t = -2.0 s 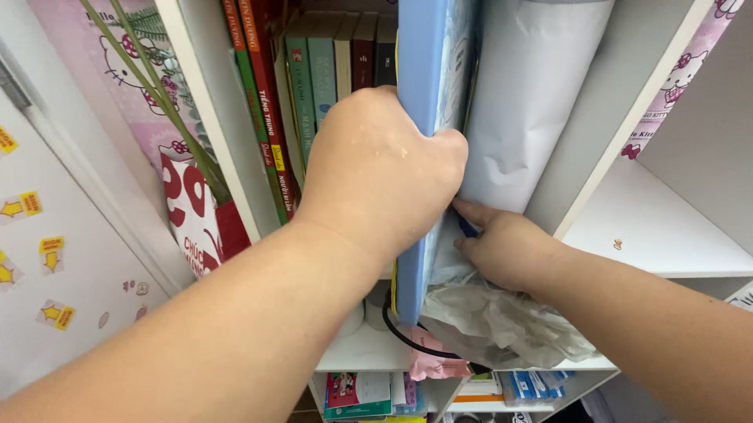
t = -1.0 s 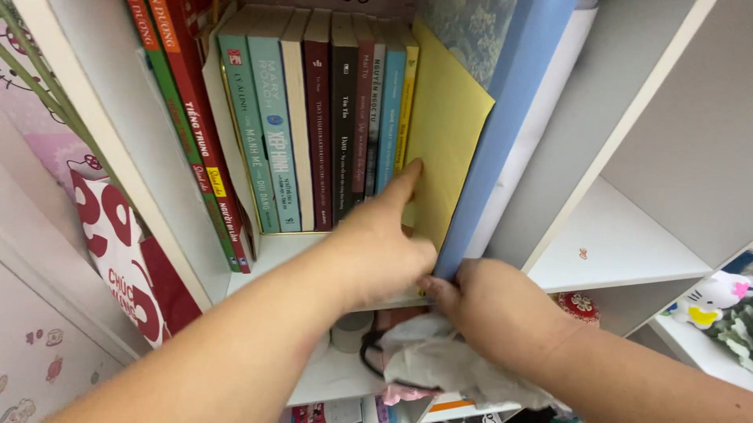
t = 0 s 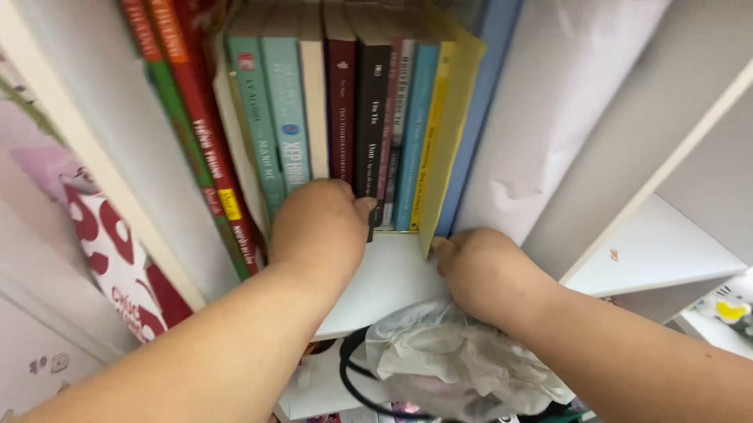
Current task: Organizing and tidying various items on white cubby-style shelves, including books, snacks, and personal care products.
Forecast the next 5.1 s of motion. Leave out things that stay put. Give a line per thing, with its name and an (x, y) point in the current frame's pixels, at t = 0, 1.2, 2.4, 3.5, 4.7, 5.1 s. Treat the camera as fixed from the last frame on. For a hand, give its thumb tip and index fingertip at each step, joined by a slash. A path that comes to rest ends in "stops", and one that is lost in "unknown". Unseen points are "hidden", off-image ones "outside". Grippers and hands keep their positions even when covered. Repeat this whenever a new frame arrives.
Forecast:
flat blue box with yellow envelope: (479, 106) (495, 98) stops
translucent white bag with black cable: (459, 364) (458, 359) (457, 356) (486, 332) (649, 316) (607, 265)
left hand: (372, 200)/(355, 214) (387, 239)/(391, 236) (339, 246)/(320, 251) (368, 245)/(388, 258) outside/(657, 342) (612, 322)/(600, 294)
right hand: (445, 247)/(445, 271) (441, 232)/(457, 264) (421, 231)/(431, 267) (533, 203)/(485, 242) (676, 285)/(622, 270) (628, 330)/(635, 250)

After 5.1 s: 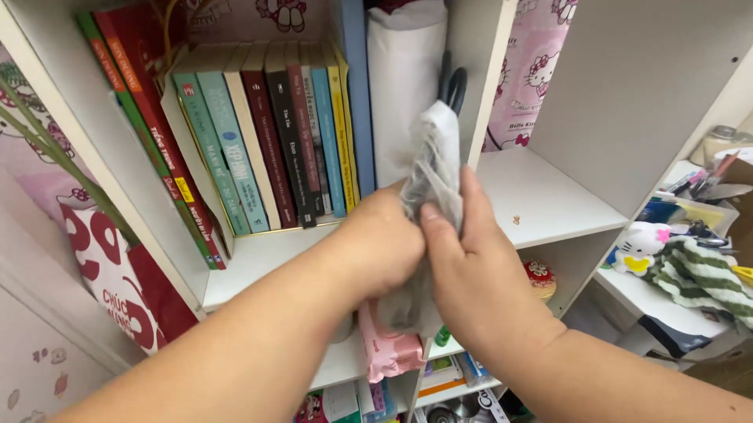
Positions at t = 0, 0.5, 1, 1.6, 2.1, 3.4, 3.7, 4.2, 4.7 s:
translucent white bag with black cable: (433, 182) (450, 153) (449, 124) (449, 78) (463, 147) (459, 135) (465, 133) (454, 120) (456, 160)
left hand: (441, 218)/(447, 209) (449, 194)/(436, 156) (442, 168)/(432, 161) (454, 155)/(444, 151) (377, 200)/(382, 193) (393, 192)/(403, 185) (447, 180)/(434, 182) (447, 159)/(438, 149) (459, 205)/(434, 197)
right hand: (432, 212)/(453, 171) (410, 246)/(411, 224) (413, 205)/(410, 198) (416, 175)/(415, 160) (429, 200)/(434, 198) (414, 195)/(431, 190) (413, 236)/(426, 220) (425, 262)/(432, 252) (417, 278)/(439, 258)

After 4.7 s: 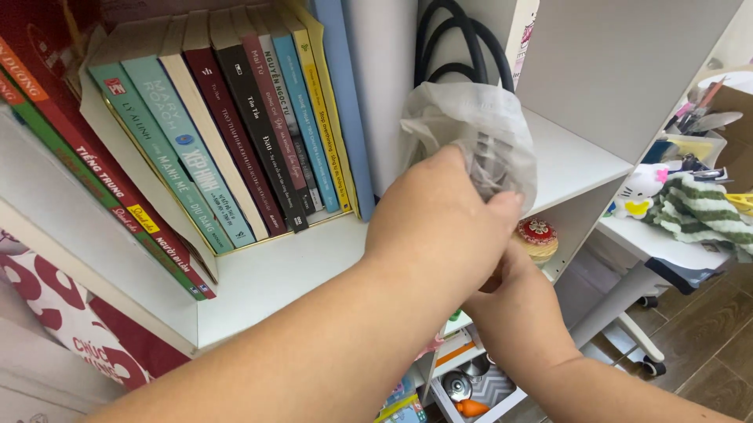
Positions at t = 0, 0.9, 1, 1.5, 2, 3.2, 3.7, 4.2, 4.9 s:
white paper roll: (384, 82) (380, 59) (379, 55) (388, 46) (388, 46) (388, 46) (388, 46) (383, 40) (377, 34)
translucent white bag with black cable: (482, 141) (511, 204) (507, 213) (482, 111) (472, 156) (452, 92) (469, 129) (470, 125) (468, 143)
left hand: (504, 200)/(464, 190) (393, 180)/(387, 169) (399, 163)/(393, 160) (485, 90)/(455, 129) (489, 112)/(475, 126) (450, 171)/(444, 163) (427, 112)/(450, 70) (421, 65)/(429, 36) (393, 166)/(410, 147)
right hand: (447, 282)/(466, 254) (491, 269)/(490, 230) (494, 278)/(489, 235) (456, 225)/(458, 213) (455, 270)/(470, 251) (444, 212)/(459, 228) (436, 222)/(453, 231) (440, 218)/(456, 234) (433, 230)/(444, 229)

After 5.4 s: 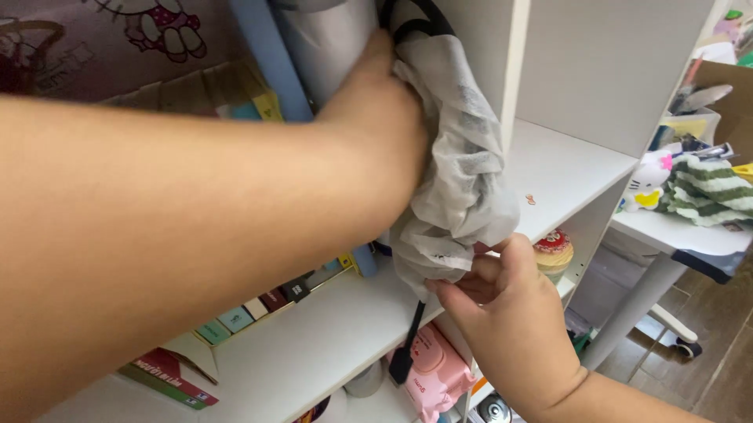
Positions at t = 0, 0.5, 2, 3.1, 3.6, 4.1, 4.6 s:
white paper roll: (329, 53) (372, 194) (389, 110) (367, 169) stops
translucent white bag with black cable: (459, 170) (447, 166) (438, 146) (421, 167) (421, 167) (421, 167) (429, 160)
left hand: (363, 186)/(390, 144) (383, 173)/(402, 138) (378, 163)/(373, 137) (344, 272)/(341, 272) (327, 335)/(324, 324) (270, 410)/(265, 381) (301, 289)/(280, 309)
right hand: (432, 281)/(476, 248) (435, 239)/(451, 235) (398, 262)/(405, 241) (359, 261)/(385, 256) (362, 260)/(394, 255) (356, 268)/(399, 272) (372, 292)/(391, 297)

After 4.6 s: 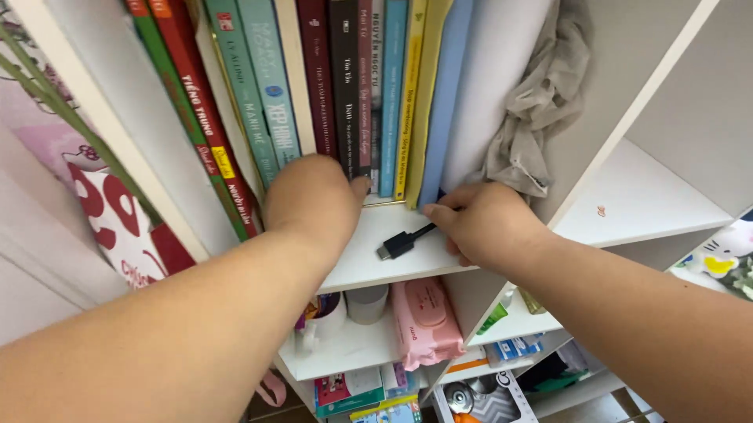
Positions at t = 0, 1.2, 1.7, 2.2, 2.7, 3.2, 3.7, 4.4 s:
white paper roll: (492, 76) (492, 76) (492, 76) (492, 76) (492, 76) (492, 76) (526, 14) (574, 72)
translucent white bag with black cable: (541, 106) (524, 115) (520, 140) (520, 140) (520, 140) (520, 140) (519, 107) (588, 118)
left hand: (366, 184)/(339, 195) (401, 182)/(369, 187) (436, 180)/(402, 186) (431, 340)/(404, 331) outside (566, 292)/(518, 250) (518, 122)/(455, 47) (604, 236)/(575, 178)
right hand: (425, 213)/(436, 229) (413, 218)/(418, 225) (438, 266)/(445, 216) (551, 348)/(544, 318) outside outside (738, 343)/(707, 322) (692, 265)/(670, 259)

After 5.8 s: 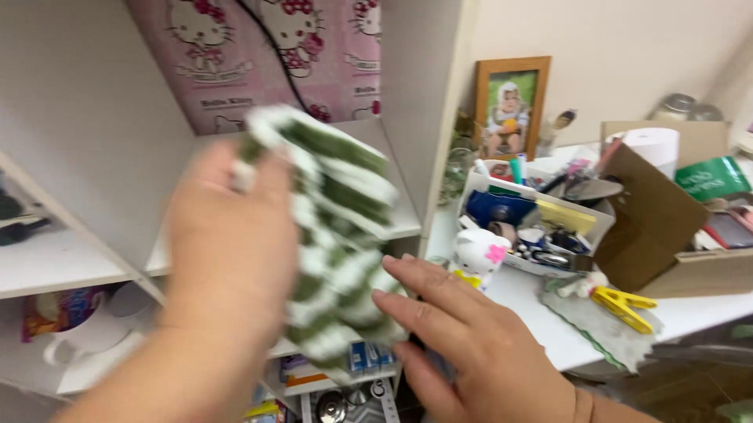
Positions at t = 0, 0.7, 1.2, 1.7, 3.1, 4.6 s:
green and white striped cloth: (329, 235) (244, 148) (250, 199) (317, 173) (222, 162) (131, 69)
left hand: (283, 155)/(289, 157) (268, 142)/(244, 126) (308, 175)/(317, 156) (371, 158)/(379, 143) (234, 203)/(236, 187) (176, 215)/(188, 182)
right hand: (405, 349)/(383, 299) (369, 303)/(360, 240) (372, 280)/(362, 233) (385, 272)/(363, 226) (375, 273)/(361, 235) (348, 247)/(338, 196)

